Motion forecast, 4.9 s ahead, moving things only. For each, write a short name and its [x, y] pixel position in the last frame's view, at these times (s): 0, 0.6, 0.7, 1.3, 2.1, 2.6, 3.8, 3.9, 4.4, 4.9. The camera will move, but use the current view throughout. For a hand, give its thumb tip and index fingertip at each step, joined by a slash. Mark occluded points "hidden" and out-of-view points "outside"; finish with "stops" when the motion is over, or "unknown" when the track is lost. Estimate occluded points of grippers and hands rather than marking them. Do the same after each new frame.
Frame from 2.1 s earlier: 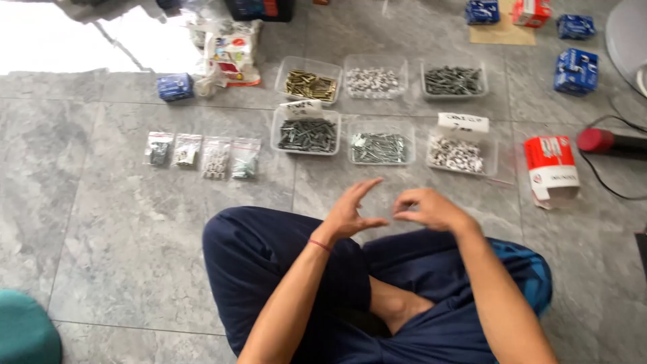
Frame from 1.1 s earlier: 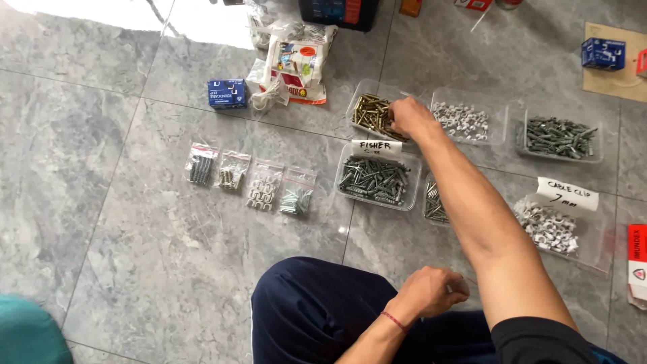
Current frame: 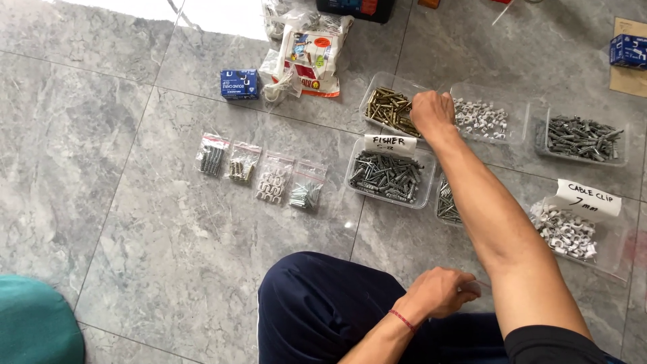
small clear zip bag: [471, 288] [471, 287] [472, 287] [472, 287] [471, 288] [468, 289] [434, 276] [433, 279] [423, 276] [418, 273]
left hand: [468, 297]/[471, 295] [468, 295]/[471, 294] [468, 295]/[472, 294] [468, 296]/[472, 295] [469, 296]/[471, 292] [465, 298]/[472, 296] [428, 275]/[431, 275] [427, 281]/[427, 276] [420, 279]/[423, 274] [420, 278]/[422, 270]
right hand: [426, 101]/[421, 118] [418, 81]/[422, 82] [418, 82]/[429, 88] [397, 112]/[399, 107] [403, 88]/[403, 89] [391, 109]/[392, 112] [452, 263]/[453, 260] [452, 257]/[452, 252] [458, 262]/[457, 249] [466, 260]/[460, 252]

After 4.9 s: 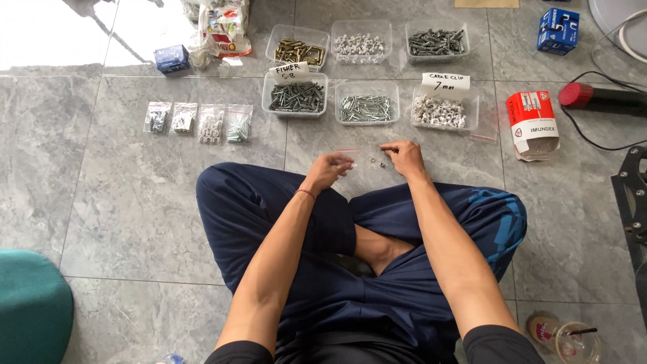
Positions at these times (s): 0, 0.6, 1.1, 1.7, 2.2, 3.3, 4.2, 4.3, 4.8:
small clear zip bag: [345, 159] [334, 156] [331, 152] [332, 142] stops
brass anchor sleeve: hidden [382, 161] [382, 161] [348, 153] [347, 152] [348, 149] [346, 147] stops
threaded anchor bolt: [390, 150] [395, 160] hidden hidden hidden [387, 154] [368, 141] stops
left hand: [350, 166]/[352, 162] [344, 167]/[343, 157] [339, 169]/[322, 140] [350, 156]/[349, 151] [346, 155]/[346, 150] [349, 157]/[345, 148] [345, 150]/[343, 136] [343, 148]/[341, 135] [341, 141]/[340, 135]
right hand: [386, 151]/[380, 146] [394, 152]/[392, 140] [392, 160]/[396, 153] [369, 158]/[373, 152] [368, 171]/[370, 165] [392, 159]/[395, 159] [371, 142]/[374, 136] stops

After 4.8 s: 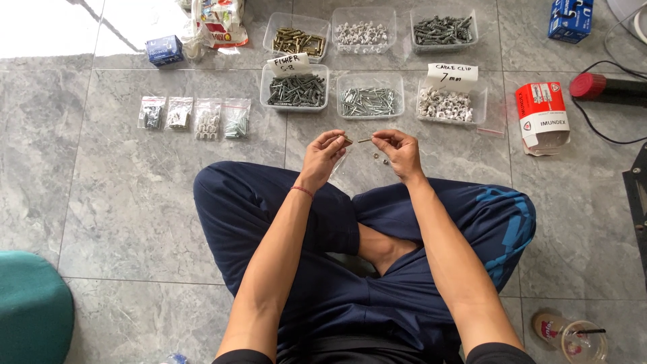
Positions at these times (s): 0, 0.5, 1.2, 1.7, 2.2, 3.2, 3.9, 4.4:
brass anchor sleeve: [347, 140] [344, 138] [371, 159] [373, 161] [375, 163] [377, 158] [348, 165] [349, 164]
threaded anchor bolt: [366, 141] [375, 136] [418, 151] [414, 163] [411, 164] [400, 150] [355, 170] [354, 169]
left hand: [342, 139]/[341, 132] [337, 139]/[331, 132] [370, 163]/[366, 143] [371, 164]/[364, 147] [373, 165]/[362, 155] [376, 164]/[366, 160] [359, 164]/[353, 156] [354, 159]/[345, 154]
right hand: [371, 141]/[374, 135] [383, 134]/[390, 129] [429, 148]/[443, 143] [422, 160]/[438, 158] [414, 164]/[432, 165] [405, 148]/[416, 144] [394, 161]/[395, 154] [381, 165]/[384, 162]

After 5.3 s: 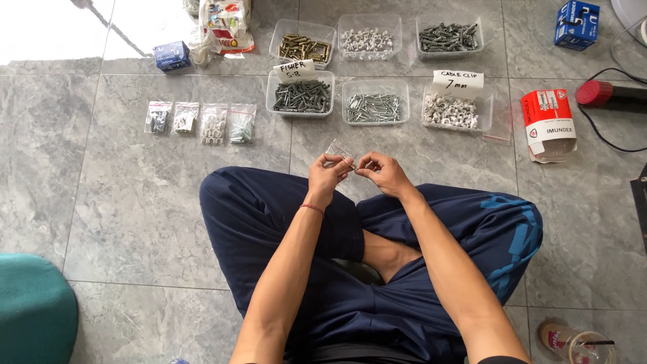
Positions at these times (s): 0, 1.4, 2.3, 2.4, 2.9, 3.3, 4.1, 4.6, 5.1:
brass anchor sleeve: [349, 165] [329, 152] [316, 147] [320, 149] [346, 159] [347, 159] [347, 160] [348, 161] [354, 164]
threaded anchor bolt: [354, 168] [331, 151] [317, 146] [322, 148] [350, 160] [351, 160] [351, 161] [352, 162] [358, 167]
left hand: [350, 158]/[341, 159] [324, 144]/[315, 151] [308, 142]/[302, 149] [313, 144]/[306, 150] [343, 152]/[333, 154] [344, 151]/[334, 155] stops
right hand: [357, 173]/[359, 168] [341, 188]/[340, 175] [324, 180]/[325, 179] [329, 183]/[332, 180] [357, 161]/[359, 155] [353, 164]/[354, 161] [353, 161]/[354, 161] [352, 164]/[356, 164] [346, 169]/[354, 177]

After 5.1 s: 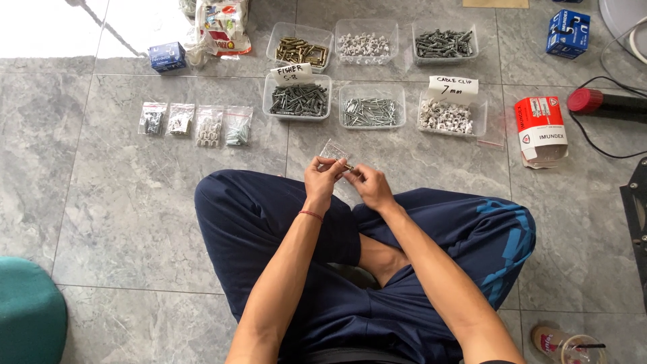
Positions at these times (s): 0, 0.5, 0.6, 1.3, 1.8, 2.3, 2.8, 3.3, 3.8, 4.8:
small clear zip bag: [334, 152] [334, 152] [334, 152] [334, 152] [334, 152] [334, 152] [338, 169] [350, 166] [352, 169] [356, 170]
brass anchor sleeve: [351, 169] [350, 168] [350, 167] [352, 167] [353, 164] [354, 168] [365, 163] [365, 160] [377, 152] [360, 165]
left hand: [343, 159]/[334, 162] [346, 160]/[337, 163] [345, 160]/[336, 163] [349, 158]/[341, 159] [349, 157]/[344, 155] [353, 162]/[350, 159] [335, 170]/[328, 154] [351, 170]/[348, 163] [356, 171]/[349, 164] [357, 158]/[358, 159]
right hand: [343, 174]/[351, 181] [349, 168]/[352, 184] [351, 167]/[352, 183] [353, 165]/[352, 185] [356, 163]/[355, 183] [351, 168]/[349, 174] [363, 163]/[360, 162] [360, 162]/[359, 161] [373, 153]/[376, 147] [365, 160]/[362, 158]

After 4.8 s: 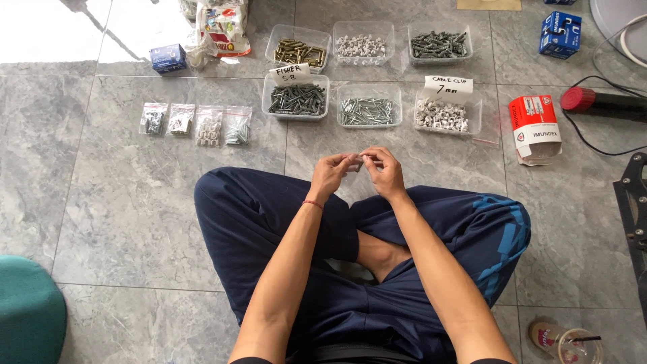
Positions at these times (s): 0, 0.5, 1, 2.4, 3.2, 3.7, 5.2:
left hand: [355, 155]/[356, 156] [357, 156]/[357, 154] [359, 161]/[360, 159] [349, 154]/[354, 156] [362, 168]/[364, 163] [365, 162]/[365, 139] [371, 157]/[368, 137]
right hand: [364, 157]/[360, 155] [363, 157]/[367, 148] [362, 157]/[363, 156] [366, 151]/[365, 148] [332, 59]/[330, 59] [330, 46]/[329, 59] [318, 22]/[316, 11]

